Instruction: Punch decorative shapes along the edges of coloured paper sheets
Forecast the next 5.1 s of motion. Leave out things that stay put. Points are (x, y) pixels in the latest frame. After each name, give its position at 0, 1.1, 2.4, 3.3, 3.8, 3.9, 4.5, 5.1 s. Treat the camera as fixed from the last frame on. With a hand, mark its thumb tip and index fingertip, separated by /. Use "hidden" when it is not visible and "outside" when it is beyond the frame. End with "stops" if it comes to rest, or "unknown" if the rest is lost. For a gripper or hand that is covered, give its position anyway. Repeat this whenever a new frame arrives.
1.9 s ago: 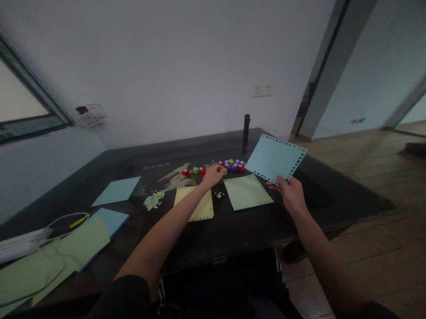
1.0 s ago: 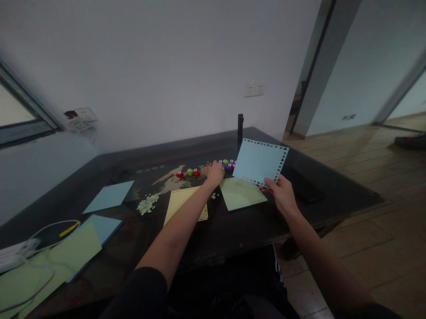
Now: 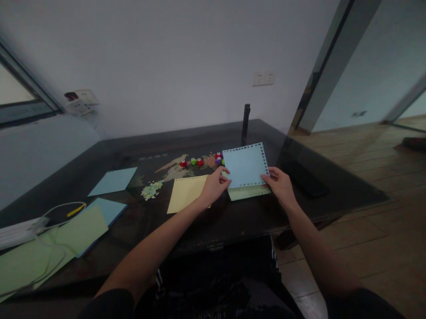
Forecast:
light blue paper sheet with punched edges: (246, 166) (243, 182) stops
yellow paper sheet with punched edges: (188, 192) (188, 192) (188, 192) (188, 192) (188, 192) (190, 192) (190, 182) (194, 176)
left hand: (230, 182)/(230, 174) (232, 194)/(235, 193) (186, 186)/(184, 178) (186, 186)/(184, 178) (186, 186)/(184, 178) (186, 186)/(184, 178) (182, 175)/(181, 166) (189, 185)/(192, 189)
right hand: (261, 175)/(263, 171) (263, 184)/(260, 181) (200, 185)/(203, 174) (201, 183)/(201, 175) (204, 178)/(200, 176) (203, 177)/(200, 176) (205, 167)/(207, 164) (210, 162)/(212, 159)

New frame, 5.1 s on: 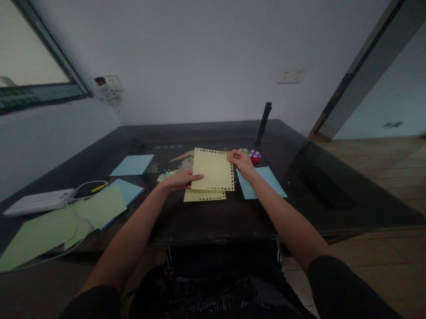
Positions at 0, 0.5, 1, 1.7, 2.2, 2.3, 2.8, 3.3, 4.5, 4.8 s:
yellow paper sheet with punched edges: (213, 169) (190, 150) (181, 148) (181, 144) (209, 145) (211, 148) (215, 149) (220, 151) (223, 154) (224, 154)
green craft punch: hidden hidden (209, 155) (216, 157) (228, 173) (228, 173) (234, 170) (231, 171) stops
left hand: (204, 177)/(205, 182) (190, 161)/(191, 165) (187, 159)/(190, 162) (192, 158)/(193, 158) (217, 163)/(218, 162) (218, 166)/(219, 164) (220, 170)/(221, 165) (224, 175)/(223, 176) (222, 175)/(220, 186) (222, 176)/(221, 186)
right hand: (226, 158)/(228, 155) (225, 152)/(224, 157) (210, 157)/(208, 152) (214, 160)/(214, 155) (230, 172)/(226, 169) (231, 173)/(227, 169) (234, 170)/(234, 165) (231, 174)/(232, 169) (229, 177)/(232, 174) (229, 177)/(233, 175)

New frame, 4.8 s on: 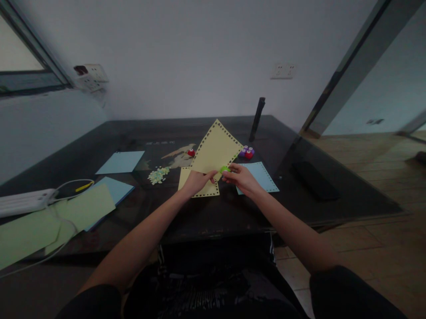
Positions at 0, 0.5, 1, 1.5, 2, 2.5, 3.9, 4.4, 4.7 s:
yellow paper sheet with punched edges: (217, 150) (217, 150) (217, 150) (218, 150) (220, 151) (218, 153) (212, 149) (207, 147) (208, 148)
left hand: (215, 172)/(214, 182) (215, 172)/(214, 181) (216, 173)/(216, 180) (216, 173)/(215, 182) (217, 174)/(215, 182) (217, 175)/(217, 181) (216, 172)/(217, 179) (214, 170)/(215, 172) (214, 170)/(216, 171)
right hand: (222, 173)/(226, 171) (221, 173)/(226, 171) (221, 173)/(226, 173) (222, 174)/(225, 173) (222, 174)/(226, 173) (223, 174)/(226, 173) (223, 173)/(225, 168) (227, 166)/(225, 166) (230, 161)/(226, 168)

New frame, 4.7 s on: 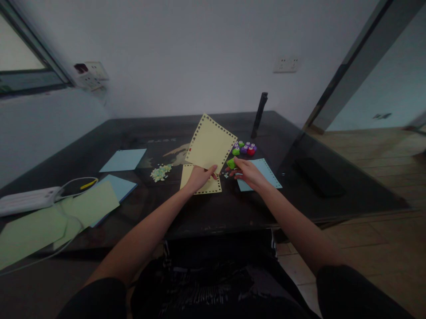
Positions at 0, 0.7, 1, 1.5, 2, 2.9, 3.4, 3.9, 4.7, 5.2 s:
yellow paper sheet with punched edges: (210, 144) (211, 144) (207, 144) (204, 145) (207, 147) (213, 145) (214, 147) (213, 148) (224, 152) (232, 149)
green craft punch: (231, 164) (236, 163) (232, 164) (237, 154) (262, 132) (255, 145) stops
left hand: (217, 167)/(218, 168) (215, 167)/(215, 178) (213, 166)/(210, 176) (210, 165)/(207, 174) (211, 167)/(210, 172) (210, 164)/(214, 168) (209, 165)/(212, 168) (209, 165)/(212, 169) (215, 168)/(215, 169) (218, 163)/(217, 165)
right hand: (232, 158)/(229, 165) (238, 154)/(229, 166) (234, 157)/(227, 162) (236, 156)/(234, 152) (259, 132)/(260, 133) (256, 143)/(254, 141) (221, 178)/(216, 174) (224, 179)/(220, 176) (242, 154)/(242, 150) (251, 152)/(253, 149)

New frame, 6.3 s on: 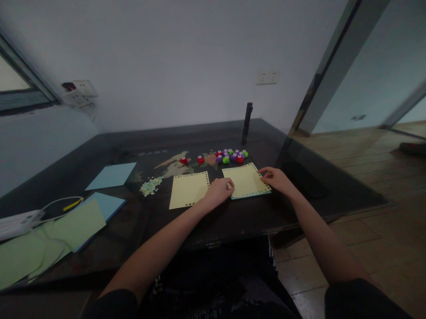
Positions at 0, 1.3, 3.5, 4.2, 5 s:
yellow paper sheet with punched edges: (190, 190) (190, 190) (190, 158) (236, 139) (233, 144)
red craft punch: (200, 159) (200, 159) hidden (199, 158) (208, 171)
left hand: (233, 189)/(234, 189) (184, 181)/(184, 174) (181, 167)/(184, 170) (203, 160)/(199, 156) (207, 170)/(209, 166)
right hand: (261, 180)/(258, 175) (205, 176)/(203, 170) (204, 171)/(201, 169) (232, 159)/(233, 157) (230, 163)/(229, 163)

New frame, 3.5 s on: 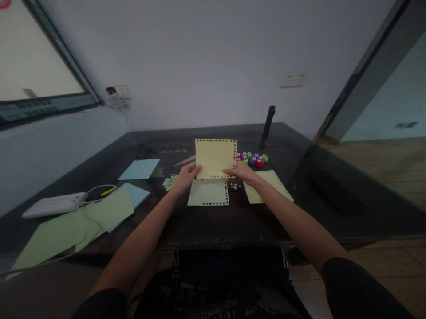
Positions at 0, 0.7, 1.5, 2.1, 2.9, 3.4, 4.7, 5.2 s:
yellow paper sheet with punched edges: (216, 159) (259, 143) (252, 149) (250, 151) (248, 151) (245, 154) stops
red craft punch: hidden (218, 159) (227, 173) (230, 176) (230, 175) stops
left hand: (201, 167)/(203, 170) (222, 161)/(217, 157) (226, 171)/(228, 168) (235, 179)/(233, 176) (234, 179)/(232, 176) (231, 175)/(229, 175) stops
right hand: (223, 172)/(220, 170) (253, 163)/(254, 161) (250, 166)/(250, 166) (246, 172)/(247, 173) (245, 173)/(245, 175) (244, 175)/(245, 178) (243, 178)/(242, 174) (242, 178)/(242, 175)

